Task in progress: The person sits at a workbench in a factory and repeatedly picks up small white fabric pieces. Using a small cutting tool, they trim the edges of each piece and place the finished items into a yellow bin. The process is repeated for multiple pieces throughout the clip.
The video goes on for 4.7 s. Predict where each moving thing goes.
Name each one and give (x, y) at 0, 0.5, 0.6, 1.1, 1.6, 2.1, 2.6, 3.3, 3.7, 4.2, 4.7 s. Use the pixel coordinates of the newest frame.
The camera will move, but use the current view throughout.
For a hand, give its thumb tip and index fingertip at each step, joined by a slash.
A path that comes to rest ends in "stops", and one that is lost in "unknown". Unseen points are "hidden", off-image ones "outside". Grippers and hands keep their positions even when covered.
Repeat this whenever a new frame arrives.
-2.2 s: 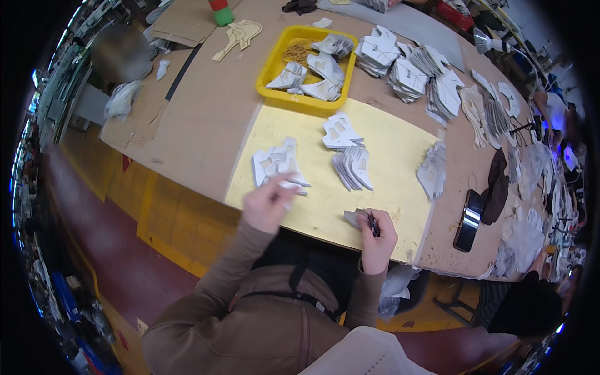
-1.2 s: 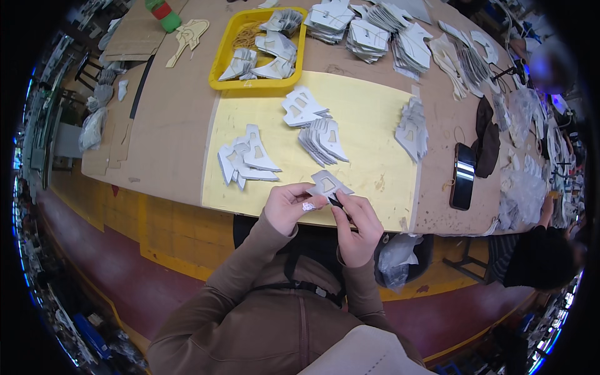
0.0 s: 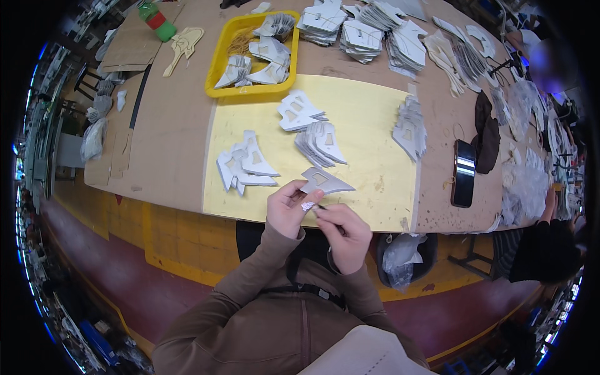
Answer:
small black thread snips: (323, 209) (326, 201) (331, 197) (332, 201) (333, 201) (332, 194) (330, 146) (347, 192) (349, 201) (342, 204) (340, 202)
white fabric piece with cutout: (323, 181) (310, 179) (315, 181) (318, 185) (315, 185) (318, 182) (253, 163) (258, 162) stops
white fabric piece with cutout: (328, 142) (328, 142) (328, 142) (328, 142) (328, 142) (328, 142) (320, 145) (319, 182) (339, 187) stops
left hand: (317, 194)/(316, 185) (302, 191)/(304, 180) (306, 195)/(310, 187) (312, 201)/(319, 192) (309, 201)/(316, 192) (310, 198)/(313, 187) (237, 167)/(232, 150) (307, 185)/(307, 176) (325, 197)/(329, 190) (327, 201)/(331, 195) (326, 204)/(333, 196)
right hand: (320, 219)/(319, 206) (326, 210)/(326, 190) (330, 204)/(332, 186) (331, 208)/(333, 189) (330, 209)/(332, 189) (331, 205)/(327, 190) (330, 160)/(338, 142) (336, 197)/(347, 177) (345, 208)/(353, 187) (342, 209)/(347, 193) (338, 208)/(343, 191)

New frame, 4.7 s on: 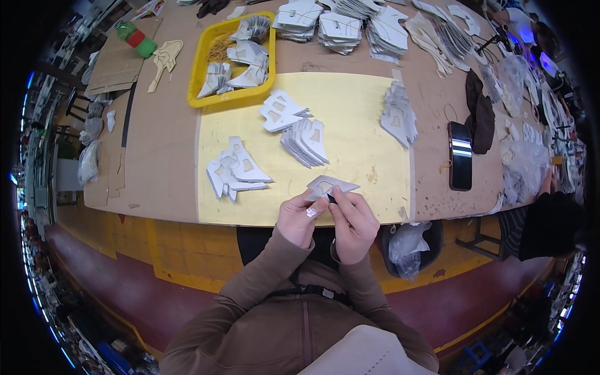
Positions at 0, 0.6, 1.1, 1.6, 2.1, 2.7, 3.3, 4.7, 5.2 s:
small black thread snips: (333, 199) (328, 205) (311, 199) (329, 161) (325, 198) (325, 198) (322, 200) (317, 197) (317, 200)
white fabric piece with cutout: (329, 186) (320, 181) (247, 167) stops
white fabric piece with cutout: (316, 140) (316, 140) (316, 140) (308, 144) (310, 184) (314, 185) (313, 186) (299, 185) (301, 188)
left hand: (319, 201)/(325, 192) (311, 192)/(314, 183) (246, 178)/(237, 166) (275, 182)/(266, 163) (308, 191)/(309, 175) (310, 203)/(306, 185) (309, 205)/(304, 187) (298, 197)/(295, 180) (301, 203)/(296, 185)
right hand: (331, 205)/(334, 187) (326, 214)/(321, 200) (310, 205)/(307, 179) (320, 164)/(325, 154) (324, 204)/(325, 186) (322, 205)/(324, 188) (321, 207)/(321, 187) stops

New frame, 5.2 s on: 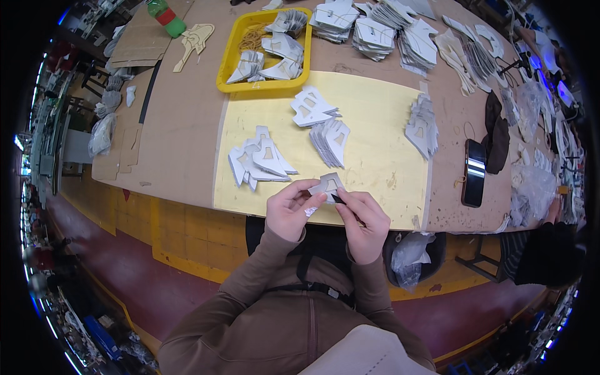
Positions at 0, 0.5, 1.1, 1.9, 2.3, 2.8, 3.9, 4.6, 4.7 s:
small black thread snips: (338, 199) (338, 197) (335, 193) (370, 175) (361, 177) (362, 177) (362, 184) (372, 194) (372, 193)
white fabric piece with cutout: (328, 185) (327, 184) (324, 180) (274, 164) (267, 162) stops
white fabric piece with cutout: (338, 141) (338, 141) (338, 141) (338, 141) (338, 141) (347, 147) (347, 171) (332, 182) (325, 181)
left hand: (321, 200)/(318, 182) (320, 201)/(317, 182) (318, 197)/(314, 179) (282, 148)/(276, 127) (316, 153)/(312, 128) (327, 157)/(328, 137) (338, 179)/(333, 157) (324, 179)/(322, 171) (317, 180)/(315, 173)
right hand: (339, 205)/(340, 188) (338, 206)/(339, 189) (334, 203)/(334, 186) (363, 176)/(371, 158) (354, 180)/(360, 163) (355, 179)/(360, 163) (360, 189)/(365, 175) (365, 192)/(372, 176) (364, 193)/(372, 178)

